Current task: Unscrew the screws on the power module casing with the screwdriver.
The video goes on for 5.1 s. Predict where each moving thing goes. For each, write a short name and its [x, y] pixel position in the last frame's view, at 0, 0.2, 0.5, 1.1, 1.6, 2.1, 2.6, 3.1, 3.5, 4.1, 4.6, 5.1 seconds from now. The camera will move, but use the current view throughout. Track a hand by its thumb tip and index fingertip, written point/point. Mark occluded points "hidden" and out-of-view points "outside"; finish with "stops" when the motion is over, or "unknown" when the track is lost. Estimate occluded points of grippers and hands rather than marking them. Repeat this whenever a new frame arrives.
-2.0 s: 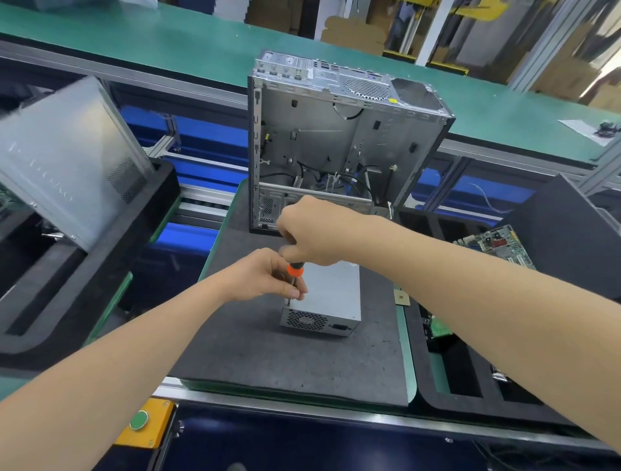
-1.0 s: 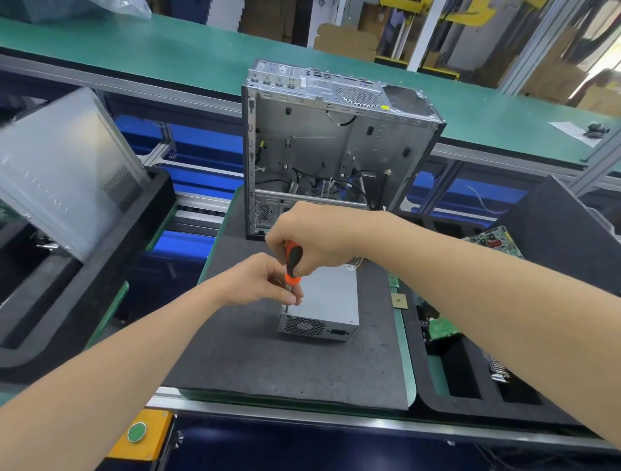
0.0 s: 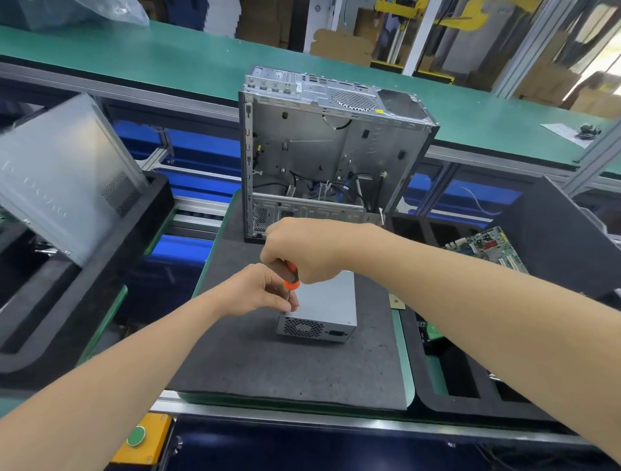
orange and black screwdriver: [291, 283] [292, 283] [290, 278] [288, 280] [289, 281] [288, 278] [287, 280] [288, 277] [290, 278] [292, 273] [282, 256] [279, 262]
left hand: [289, 306]/[295, 305] [287, 307]/[293, 304] [291, 305]/[294, 305] [287, 308]/[288, 306] [290, 310]/[291, 306] [290, 309]/[292, 304] [286, 312]/[289, 309] [277, 311]/[292, 304] [285, 314]/[282, 310] [286, 312]/[279, 311] [248, 293]/[246, 294] [234, 299]/[236, 301]
right hand: [303, 262]/[294, 275] [262, 270]/[292, 253] [276, 246]/[299, 249] [253, 244]/[292, 242] [301, 264]/[288, 276] [264, 248]/[291, 247] [284, 271]/[281, 268] [282, 258]/[281, 257] [299, 260]/[277, 268] [288, 257]/[287, 251] [287, 240]/[286, 234] [283, 248]/[283, 242]

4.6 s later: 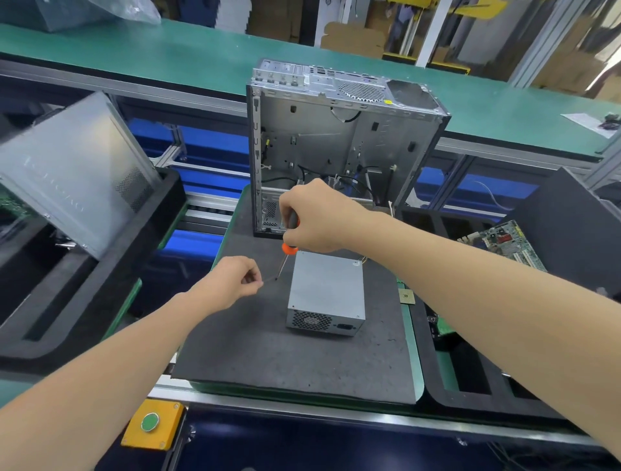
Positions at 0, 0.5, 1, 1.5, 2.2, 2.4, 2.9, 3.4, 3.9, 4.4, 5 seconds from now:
orange and black screwdriver: [289, 249] [286, 255] [306, 249] [386, 278] [384, 281] [385, 281] [386, 281] [384, 280] [374, 288] [377, 283] [382, 284]
left hand: [257, 285]/[255, 287] [244, 292]/[245, 293] [244, 272]/[251, 271] [358, 296]/[374, 298] [361, 300]/[365, 304] [362, 300]/[365, 304] [363, 302]/[367, 306] [358, 297]/[364, 305] [358, 302]/[368, 307] [360, 302]/[365, 311] [362, 291]/[371, 304]
right hand: [294, 233]/[294, 227] [291, 240]/[291, 235] [310, 234]/[312, 229] [381, 257]/[388, 255] [381, 262]/[387, 258] [381, 263]/[386, 258] [383, 263]/[387, 258] [381, 263]/[386, 258] [374, 273]/[371, 266] [369, 263]/[388, 259] [357, 249]/[395, 248]

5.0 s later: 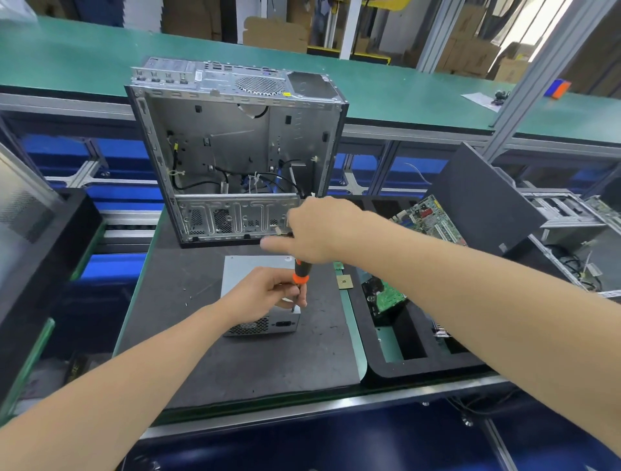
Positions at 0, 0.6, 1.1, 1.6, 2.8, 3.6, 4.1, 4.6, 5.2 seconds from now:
left hand: [291, 286]/[301, 297] [296, 289]/[302, 300] [296, 287]/[301, 298] [294, 287]/[300, 299] [300, 277]/[308, 275] [297, 276]/[308, 275] [298, 275]/[311, 274] [299, 281]/[310, 278] [304, 277]/[314, 274]
right hand: [269, 246]/[310, 239] [314, 260]/[299, 272] [292, 246]/[311, 250] [306, 262]/[290, 271] [284, 265]/[284, 252] [307, 259]/[295, 265] [276, 247]/[304, 262] [302, 265]/[294, 271] [287, 259]/[304, 254]

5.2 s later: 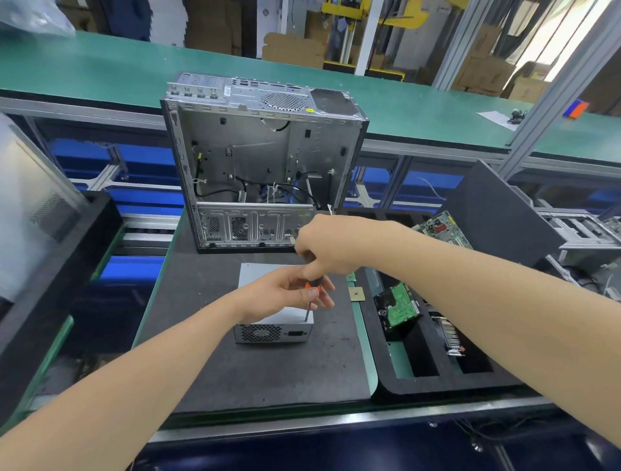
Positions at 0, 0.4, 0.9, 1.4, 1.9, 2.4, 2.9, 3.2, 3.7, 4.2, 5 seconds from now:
right hand: [306, 270]/[322, 266] [320, 277]/[312, 282] [305, 272]/[325, 281] [319, 283]/[304, 276] [307, 270]/[326, 272] [293, 282]/[303, 267] [305, 271]/[314, 267] [313, 285]/[304, 277] [301, 267]/[318, 271] [311, 289]/[301, 281] [315, 282]/[306, 277]

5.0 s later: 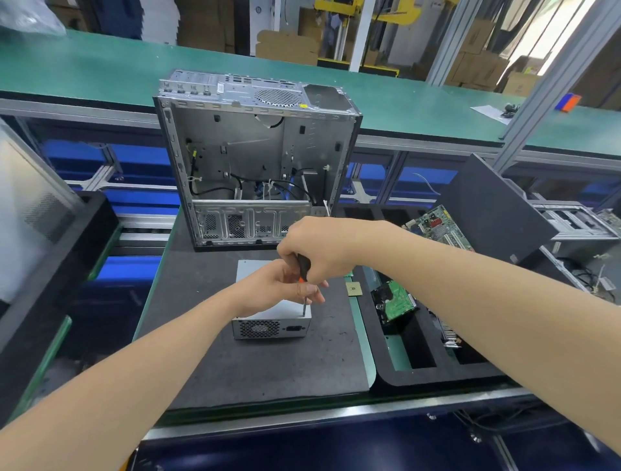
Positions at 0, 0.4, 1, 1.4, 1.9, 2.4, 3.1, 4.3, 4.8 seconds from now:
orange and black screwdriver: [304, 277] [307, 281] [305, 278] [306, 282] [316, 284] [326, 272] [278, 245] [310, 286] [324, 254]
left hand: [316, 287]/[323, 285] [319, 286]/[325, 285] [315, 286]/[323, 286] [307, 307]/[317, 287] [305, 316]/[300, 316] [301, 311]/[304, 311] [204, 274]/[204, 280] [234, 344]/[242, 263] [254, 337]/[256, 268]
right hand: [312, 276]/[302, 271] [278, 244]/[313, 251] [310, 277]/[302, 272] [292, 263]/[306, 258] [328, 272]/[315, 276] [334, 263]/[322, 263] [286, 239]/[283, 234] [304, 305]/[318, 302] [311, 272]/[317, 277]

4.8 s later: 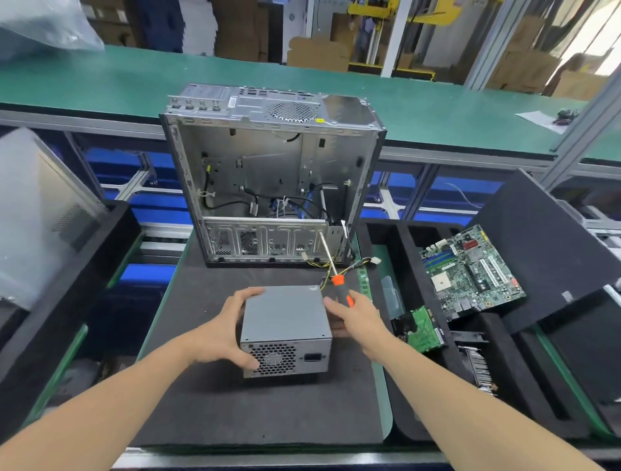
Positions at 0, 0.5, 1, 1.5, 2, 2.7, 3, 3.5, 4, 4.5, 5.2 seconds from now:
orange and black screwdriver: [339, 281] [321, 275] [295, 237] [261, 236] [256, 243] [255, 244] [260, 238] [323, 274] [327, 296] [350, 303] [337, 326]
gray metal power supply unit: [286, 330] [282, 303] [284, 306] [277, 303] [274, 304] [274, 305] [274, 304] [281, 329] [278, 353] [282, 357] [284, 360]
left hand: [256, 372]/[264, 293] [256, 296]/[265, 301] [252, 289]/[263, 267] [234, 285]/[244, 273] [237, 292]/[247, 273] [239, 291]/[246, 275] [242, 288]/[248, 266] [261, 331]/[257, 292] [261, 323]/[253, 308] [272, 393]/[292, 301] [273, 390]/[301, 309]
right hand: [324, 301]/[330, 306] [320, 308]/[317, 300] [300, 244]/[313, 237] [263, 227]/[267, 220] [255, 234]/[260, 226] [251, 234]/[257, 226] [259, 227]/[267, 221] [322, 275]/[327, 288] [310, 327]/[313, 324] [352, 310]/[366, 327] [336, 323]/[352, 322]

